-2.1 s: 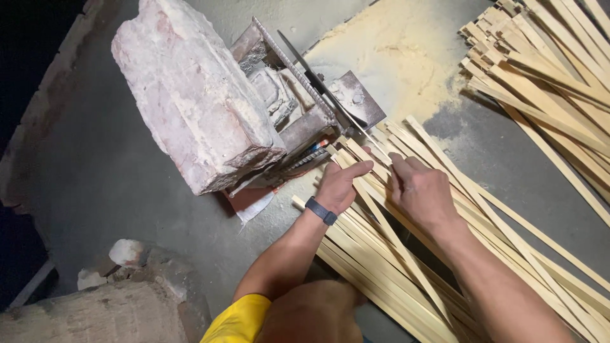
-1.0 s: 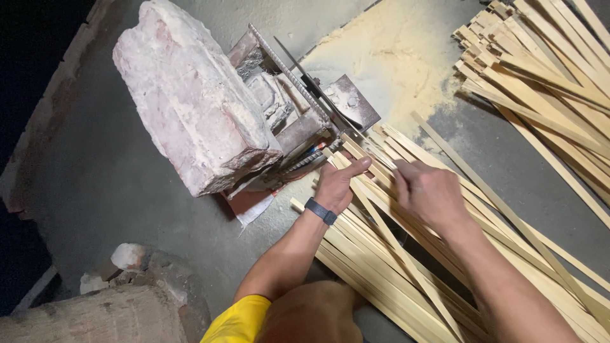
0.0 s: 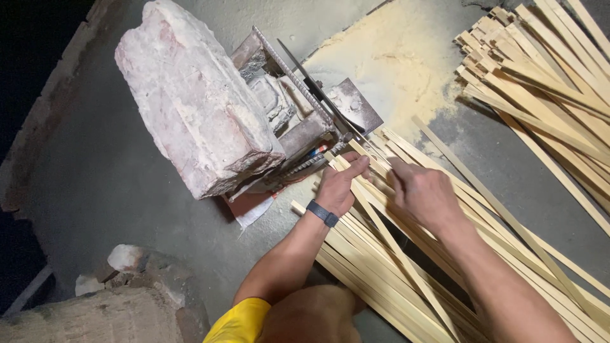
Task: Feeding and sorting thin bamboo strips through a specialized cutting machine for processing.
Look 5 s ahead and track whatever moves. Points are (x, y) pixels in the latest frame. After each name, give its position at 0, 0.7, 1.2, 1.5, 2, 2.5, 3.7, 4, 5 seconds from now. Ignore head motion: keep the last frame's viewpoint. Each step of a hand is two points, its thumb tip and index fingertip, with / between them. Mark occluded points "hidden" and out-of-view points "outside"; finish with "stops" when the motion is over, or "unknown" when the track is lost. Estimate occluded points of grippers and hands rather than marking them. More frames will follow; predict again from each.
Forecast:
left hand: (366, 160)/(367, 158) (368, 166)/(366, 154) (370, 166)/(364, 150) (358, 154)/(359, 155) (360, 177)/(362, 157) (364, 166)/(364, 157) (367, 166)/(364, 162) (365, 171)/(362, 155) (365, 174)/(367, 157)
right hand: (398, 176)/(395, 171) (385, 170)/(384, 161) (410, 207)/(409, 200) (421, 202)/(417, 195) (410, 187)/(400, 168) (395, 177)/(388, 159) (411, 199)/(412, 182) (397, 182)/(392, 165) (389, 176)/(388, 168)

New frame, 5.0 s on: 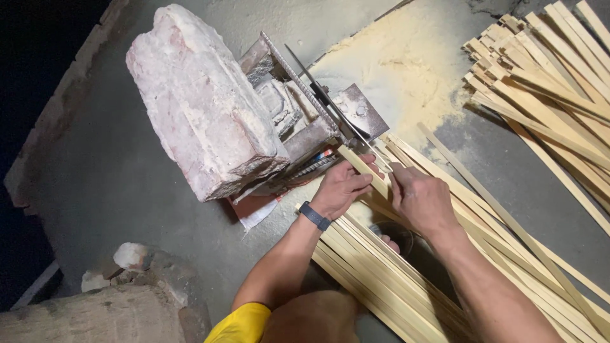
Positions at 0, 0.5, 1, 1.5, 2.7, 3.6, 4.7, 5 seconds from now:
small bundle of bamboo strips: (404, 212) (409, 216) (405, 219) (404, 214) (410, 198) hidden hidden hidden
large bundle of bamboo strips: (385, 280) (385, 280) (385, 280) (385, 280) (385, 280) (395, 292) (394, 307) (401, 292)
pale whitish bamboo strip: hidden hidden hidden (468, 237) (515, 226) stops
left hand: (368, 177)/(371, 159) (368, 179)/(374, 155) (366, 169)/(372, 164) (369, 169)/(373, 160) (372, 169)/(377, 162) (380, 260)/(373, 241) (326, 244)/(338, 220) (350, 205)/(353, 185)
right hand: (392, 179)/(392, 171) (420, 216)/(427, 197) (423, 210)/(421, 198) (394, 180)/(399, 185) (424, 212)/(424, 194) (433, 219)/(438, 203) (394, 313)/(402, 284) (392, 298)/(410, 259)

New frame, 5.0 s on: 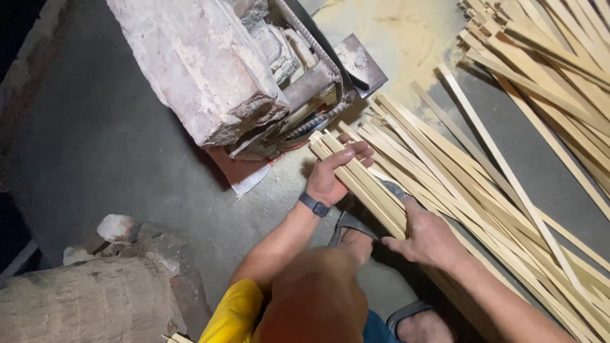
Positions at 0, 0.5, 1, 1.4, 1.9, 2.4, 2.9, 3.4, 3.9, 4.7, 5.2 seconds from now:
large bundle of bamboo strips: (400, 227) (406, 198) (404, 184) (407, 183) (405, 179) (404, 168) stops
left hand: (348, 155)/(351, 138) (355, 140)/(358, 126) (359, 130)/(360, 118) (363, 126)/(365, 118) (359, 126)/(363, 118) (352, 120)/(359, 116) (359, 122)/(357, 114) (363, 123)/(362, 111) (367, 117)/(365, 106) (360, 126)/(362, 115) (363, 119)/(365, 109)
right hand: (388, 242)/(405, 205) (408, 164)/(407, 155) (394, 130)/(389, 121) (415, 156)/(415, 143) (427, 156)/(424, 141) (413, 140)/(406, 130) (400, 131)/(393, 121) (401, 133)/(396, 121) (418, 148)/(421, 129) (383, 119)/(383, 113) (409, 140)/(405, 127)

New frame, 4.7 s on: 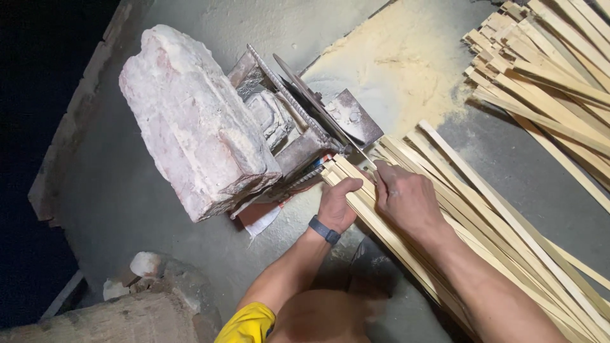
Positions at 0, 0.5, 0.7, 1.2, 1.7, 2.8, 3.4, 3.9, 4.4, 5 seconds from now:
left hand: (358, 182)/(361, 170) (360, 178)/(363, 165) (360, 179)/(362, 165) (367, 178)/(371, 167) (364, 179)/(366, 165) (368, 180)/(365, 162) (366, 178)/(365, 163) (365, 178)/(365, 167) (367, 175)/(369, 168) (372, 182)/(370, 165)
right hand: (380, 178)/(380, 171) (408, 201)/(405, 187) (386, 188)/(385, 169) (412, 212)/(408, 198) (390, 186)/(385, 177) (411, 214)/(413, 199) (394, 188)/(390, 180) (393, 189)/(389, 177) (417, 213)/(419, 195) (408, 200)/(405, 189)

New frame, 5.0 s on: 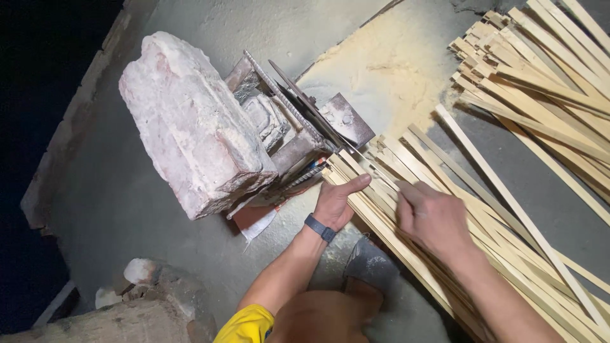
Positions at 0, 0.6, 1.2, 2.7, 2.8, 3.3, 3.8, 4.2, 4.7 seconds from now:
right hand: (400, 195)/(397, 184) (377, 182)/(374, 164) (411, 204)/(407, 191) (394, 189)/(394, 188) (407, 202)/(410, 189) (394, 189)/(386, 178) (377, 181)/(375, 169) (404, 207)/(402, 192) (391, 187)/(389, 182)

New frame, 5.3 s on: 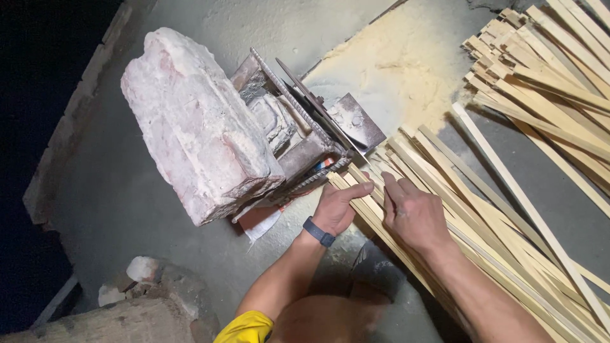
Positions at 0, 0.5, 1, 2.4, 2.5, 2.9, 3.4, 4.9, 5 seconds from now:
large bundle of bamboo strips: (404, 246) (409, 253) (409, 251) (411, 251) (410, 252) (413, 250) (415, 252) (412, 255) (413, 257)
right hand: (390, 196)/(386, 176) (436, 229)/(428, 222) (419, 219)/(412, 209) (418, 213)/(421, 197) (417, 222)/(419, 202) (387, 189)/(386, 177) (413, 217)/(408, 202) (408, 203)/(407, 191) (415, 218)/(417, 196)

